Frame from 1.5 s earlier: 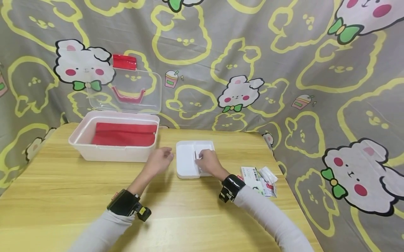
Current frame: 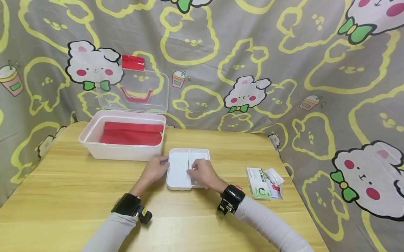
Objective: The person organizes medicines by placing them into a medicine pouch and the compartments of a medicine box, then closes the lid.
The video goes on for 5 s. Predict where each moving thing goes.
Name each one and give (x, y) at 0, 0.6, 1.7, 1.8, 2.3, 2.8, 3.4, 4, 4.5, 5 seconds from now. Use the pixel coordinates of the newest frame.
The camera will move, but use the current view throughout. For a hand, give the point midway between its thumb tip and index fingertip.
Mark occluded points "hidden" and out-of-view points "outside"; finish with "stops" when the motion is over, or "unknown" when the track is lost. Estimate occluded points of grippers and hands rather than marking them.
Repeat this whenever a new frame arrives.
green and white medicine box: (258, 183) (258, 183) (258, 184) (258, 184) (257, 184) (258, 184) (257, 184) (252, 180) (230, 168) (201, 159)
right hand: (189, 172) (222, 158) (255, 174) (255, 175) (255, 175) (255, 175) (255, 175) (250, 170) (227, 156) (198, 145)

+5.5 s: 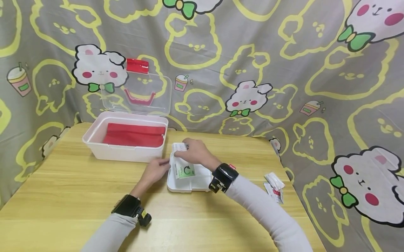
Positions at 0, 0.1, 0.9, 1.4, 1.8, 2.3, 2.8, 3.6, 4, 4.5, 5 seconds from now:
green and white medicine box: (183, 161) (181, 162) (178, 168) stops
right hand: (179, 148) (176, 149) (175, 157) (182, 157) (183, 158) (183, 158) (182, 161) (182, 162) (183, 160) (207, 148) (243, 145)

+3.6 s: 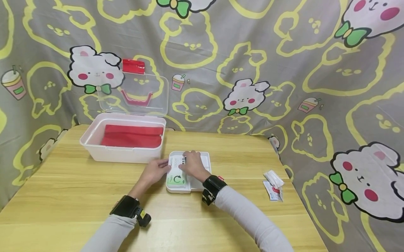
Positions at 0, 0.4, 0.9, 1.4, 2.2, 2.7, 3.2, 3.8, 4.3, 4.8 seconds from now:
white medicine sachet: (273, 178) (273, 178) (273, 178) (273, 179) (272, 179) (274, 181) (273, 181) (269, 179) (266, 177) (257, 170)
right hand: (180, 162) (181, 160) (205, 147) (242, 144) (268, 172) (271, 174) (269, 174) (265, 173) (268, 170) (259, 164)

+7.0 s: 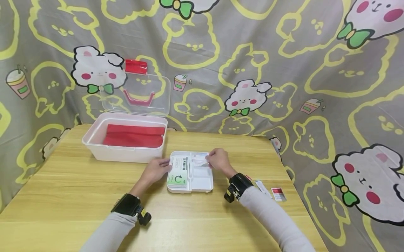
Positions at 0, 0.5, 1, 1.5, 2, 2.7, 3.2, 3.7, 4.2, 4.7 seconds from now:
slim blue-white stick packet: (263, 188) (263, 188) (263, 188) (263, 188) (263, 188) (263, 188) (263, 188) (264, 191) (258, 191) (245, 185)
right hand: (208, 158) (207, 157) (206, 157) (206, 160) (214, 154) (254, 169) (262, 180) (263, 183) (260, 182) (248, 179)

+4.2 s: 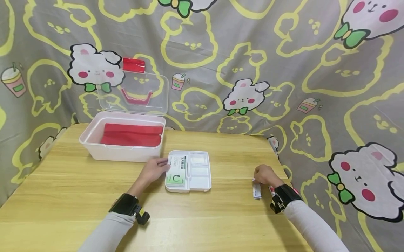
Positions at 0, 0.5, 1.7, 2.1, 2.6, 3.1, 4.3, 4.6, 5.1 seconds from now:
slim blue-white stick packet: (257, 189) (244, 184) (218, 166) (214, 164) (213, 164) (203, 168) (199, 170) stops
right hand: (258, 181) (246, 177) (227, 165) (222, 161) (221, 162) (211, 167) (206, 172) stops

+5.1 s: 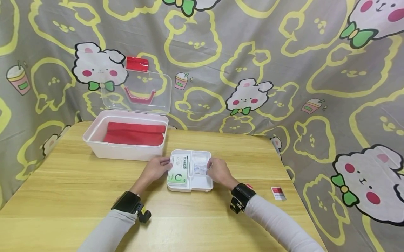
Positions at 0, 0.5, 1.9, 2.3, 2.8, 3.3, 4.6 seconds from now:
red and white sachet: (278, 193) (278, 193) (278, 193) (278, 193) (267, 181) (245, 173) (204, 178)
right hand: (208, 172) (219, 167) (279, 186) (285, 188) (276, 178) (251, 169) (208, 172)

